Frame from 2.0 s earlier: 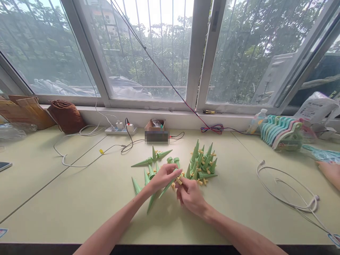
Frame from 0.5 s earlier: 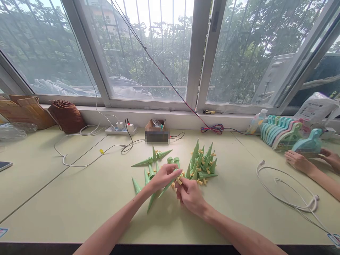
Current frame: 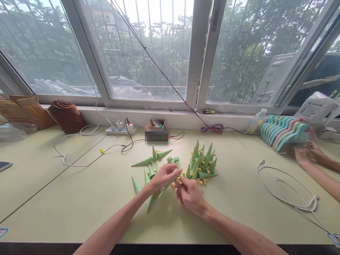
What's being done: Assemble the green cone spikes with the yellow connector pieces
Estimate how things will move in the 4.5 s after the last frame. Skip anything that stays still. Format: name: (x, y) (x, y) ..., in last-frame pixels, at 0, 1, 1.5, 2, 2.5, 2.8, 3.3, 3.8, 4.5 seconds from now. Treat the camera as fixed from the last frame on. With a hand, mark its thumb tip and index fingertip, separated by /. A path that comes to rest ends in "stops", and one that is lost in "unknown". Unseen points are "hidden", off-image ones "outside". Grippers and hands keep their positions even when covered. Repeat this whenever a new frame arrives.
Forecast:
right hand: (176, 184)/(180, 192) (176, 184)/(179, 193) (176, 183)/(180, 193) (176, 183)/(180, 193) (176, 184)/(179, 192) (176, 184)/(178, 192) (177, 185)/(178, 191) (177, 179)/(176, 191) (178, 177)/(177, 190)

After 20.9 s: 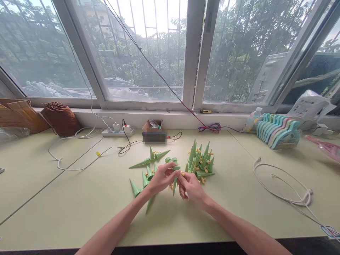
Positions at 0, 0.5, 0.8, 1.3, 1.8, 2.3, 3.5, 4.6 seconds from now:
right hand: (178, 172)/(180, 185) (177, 173)/(180, 185) (177, 173)/(180, 185) (176, 174)/(179, 185) (177, 173)/(179, 185) (176, 173)/(179, 185) (177, 175)/(181, 186) (184, 168)/(184, 181)

